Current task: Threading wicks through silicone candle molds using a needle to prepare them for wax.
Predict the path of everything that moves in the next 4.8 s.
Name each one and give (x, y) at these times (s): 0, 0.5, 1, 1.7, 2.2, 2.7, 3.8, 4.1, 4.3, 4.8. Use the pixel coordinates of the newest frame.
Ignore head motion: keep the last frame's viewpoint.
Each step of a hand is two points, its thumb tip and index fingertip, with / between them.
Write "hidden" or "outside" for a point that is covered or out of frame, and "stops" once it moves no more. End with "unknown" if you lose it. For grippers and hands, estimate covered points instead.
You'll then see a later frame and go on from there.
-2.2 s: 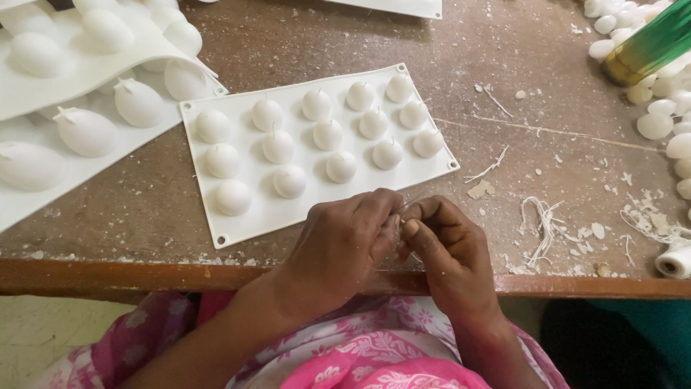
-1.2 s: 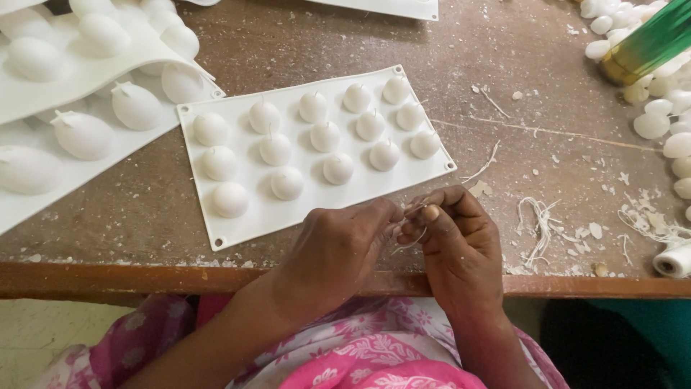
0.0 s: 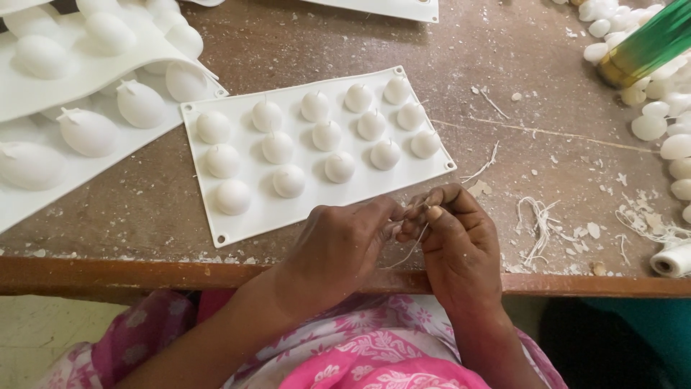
short white wick string: (411, 250) (411, 247) (414, 241) (417, 235) (417, 231) hidden (404, 213) (404, 210) (398, 206) (386, 208)
left hand: (385, 226)/(389, 215) (379, 227)/(394, 215) (380, 227)/(392, 216) (382, 229)/(390, 211) (389, 227)/(392, 205) (404, 219)/(398, 203) (390, 204)/(382, 202) (387, 202)/(379, 200) (384, 196)/(373, 195) (375, 190)/(371, 184)
right hand: (435, 208)/(430, 204) (433, 207)/(429, 204) (432, 208)/(428, 203) (430, 207)/(425, 202) (430, 208)/(424, 201) (410, 216)/(403, 210) (397, 224)/(397, 218) (397, 223)/(397, 217) (398, 220)/(398, 209) (396, 223)/(403, 201)

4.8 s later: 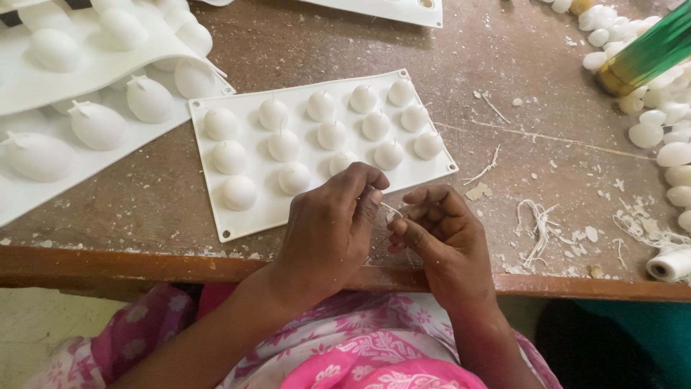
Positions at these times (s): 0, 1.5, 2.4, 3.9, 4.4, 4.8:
long metal needle: hidden (374, 168) (378, 174) (415, 207) stops
short white wick string: (392, 209) (408, 206) (398, 215) (421, 258) stops
left hand: (382, 190)/(378, 184) (385, 197)/(390, 190) (396, 203)/(381, 209) (392, 225)/(398, 206) (390, 224)/(398, 206) (394, 228)/(400, 206)
right hand: (401, 224)/(408, 202) (426, 219)/(433, 200) (408, 224)/(407, 214) (437, 210)/(432, 205) stops

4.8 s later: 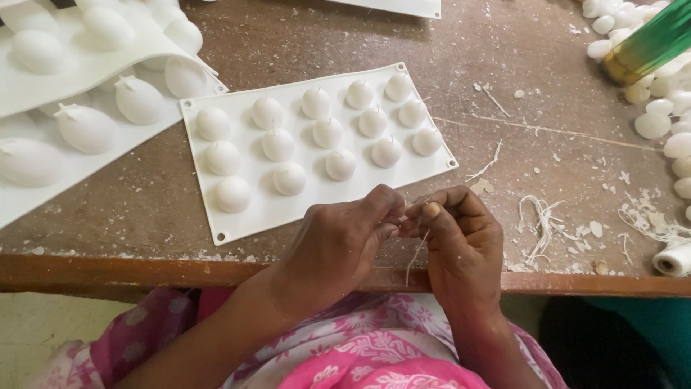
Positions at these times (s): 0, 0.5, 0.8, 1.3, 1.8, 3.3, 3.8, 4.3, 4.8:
white silicone mold with fifteen round domes: (325, 143) (325, 143) (325, 143) (325, 143) (325, 143) (326, 138) (324, 140) (316, 128) (337, 135)
long metal needle: (411, 206) (409, 206) (409, 206) (408, 204) hidden (416, 201) (344, 211) (353, 193) (325, 184)
short white wick string: (416, 254) (410, 248) (408, 248) (407, 243) (404, 243) (439, 188) (388, 184) (390, 182) (377, 190)
left hand: (390, 225)/(395, 204) (391, 224)/(392, 206) (389, 225)/(392, 207) (388, 225)/(392, 202) (381, 218)/(402, 189) (183, 169)/(196, 171) (214, 174)/(191, 171) (230, 146)/(219, 141) (246, 186)/(222, 152)
right hand: (433, 206)/(430, 204) (433, 207)/(429, 205) (431, 208)/(427, 203) (429, 207)/(422, 201) (419, 209)/(414, 206) (436, 197)/(434, 194) (380, 188)/(378, 184) (378, 181)/(379, 176) (363, 187)/(376, 175)

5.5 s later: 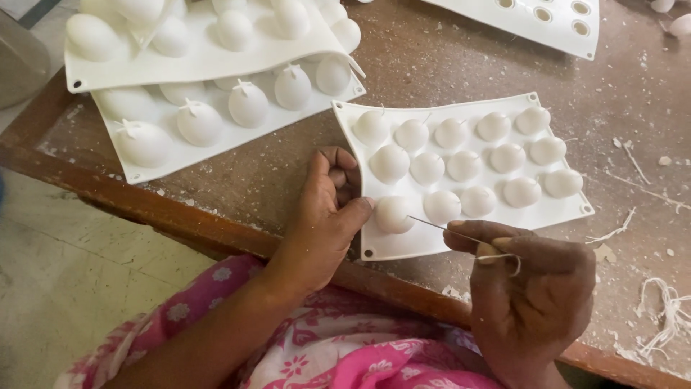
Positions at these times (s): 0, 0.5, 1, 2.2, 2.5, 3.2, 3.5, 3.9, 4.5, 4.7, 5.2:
long metal needle: (448, 229) (432, 232) (463, 227) (346, 233) (333, 236) (291, 254) (254, 245) (384, 308) (400, 241) (422, 225) (480, 182)
short white wick string: (507, 257) (453, 248) (499, 242) (411, 218) (414, 216) (333, 247) (313, 240) hidden hidden hidden hidden
left hand: (371, 202)/(357, 162) (379, 205)/(357, 164) (383, 223)/(379, 166) (323, 240)/(339, 231) (310, 241)/(325, 238) (248, 265)/(265, 258) (201, 267)/(219, 254) (359, 302)/(376, 296) (341, 264)/(337, 227) (344, 253)/(337, 231) (421, 212)/(409, 200)
right hand: (496, 244)/(518, 237) (448, 241)/(468, 239) (485, 232)/(497, 229) (495, 242)/(496, 225) (494, 243)/(495, 222) (491, 246)/(495, 220) (489, 246)/(494, 223) (422, 328)/(412, 291) (387, 291)/(386, 254) (398, 254)/(404, 245) (475, 202)/(468, 203)

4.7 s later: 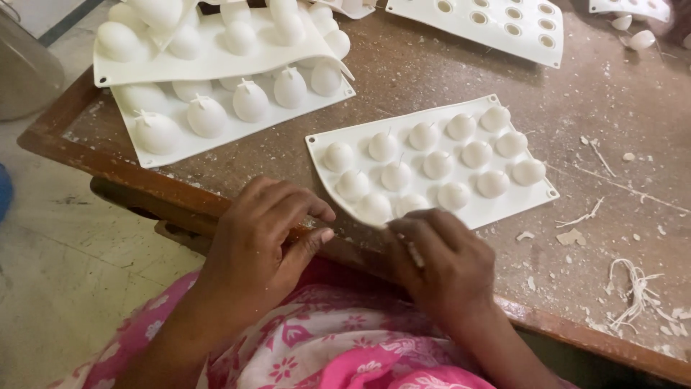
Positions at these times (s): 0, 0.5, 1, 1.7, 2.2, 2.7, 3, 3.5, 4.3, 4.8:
white silicone mold with fifteen round domes: (435, 169) (434, 169) (439, 175) (447, 183) (453, 184) stops
long metal needle: (402, 216) (452, 177) (406, 224) (405, 237) (422, 240) (422, 242) (425, 243) (424, 241) (459, 213) (466, 210)
short white wick string: hidden hidden hidden hidden hidden hidden hidden hidden (394, 225) (380, 220)
left hand: (332, 239)/(326, 219) (401, 205)/(391, 195) (388, 212)/(387, 206) (406, 224)/(418, 225) (391, 223)/(405, 204) (377, 227)/(394, 222) (375, 231)/(383, 237) (373, 236)/(379, 246) (404, 234)/(404, 226) (371, 231)/(370, 223)
right hand: (382, 244)/(387, 236) (447, 195)/(443, 197) (398, 243)/(402, 232) (394, 260)/(402, 248) (406, 262)/(417, 251) (407, 262)/(416, 250) (408, 263)/(418, 254) (405, 264)/(417, 249) (435, 242)/(446, 230) (440, 236)/(450, 227)

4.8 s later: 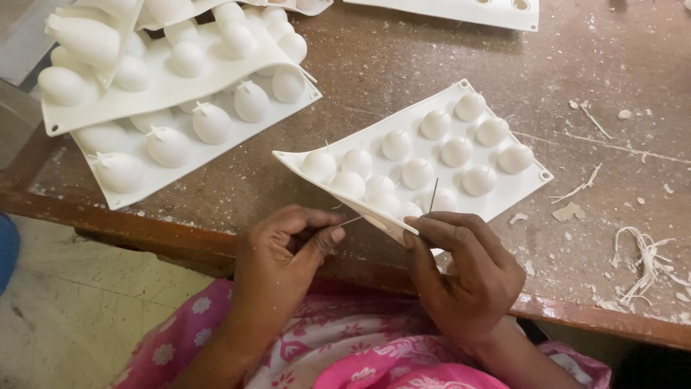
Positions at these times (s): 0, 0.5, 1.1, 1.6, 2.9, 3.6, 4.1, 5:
white silicone mold with fifteen round domes: (416, 174) (412, 175) (417, 178) (422, 172) (427, 184) (416, 174) (411, 165) outside
long metal needle: (433, 198) (417, 204) (427, 190) (452, 168) (355, 271) (485, 206) outside outside
short white wick string: (350, 220) hidden hidden (352, 203) (352, 203) (352, 203) (352, 203) hidden
left hand: (342, 234)/(341, 226) (372, 230)/(359, 228) (389, 216)/(353, 232) (348, 221)/(323, 208) (343, 208)/(368, 216) (331, 167)/(328, 137) (308, 145)/(307, 136) outside
right hand: (411, 230)/(418, 220) (404, 242)/(405, 228) (413, 229)/(418, 227) (453, 201)/(446, 196) (377, 310)/(364, 276) (460, 232)/(464, 224) (673, 241)/(663, 233) outside

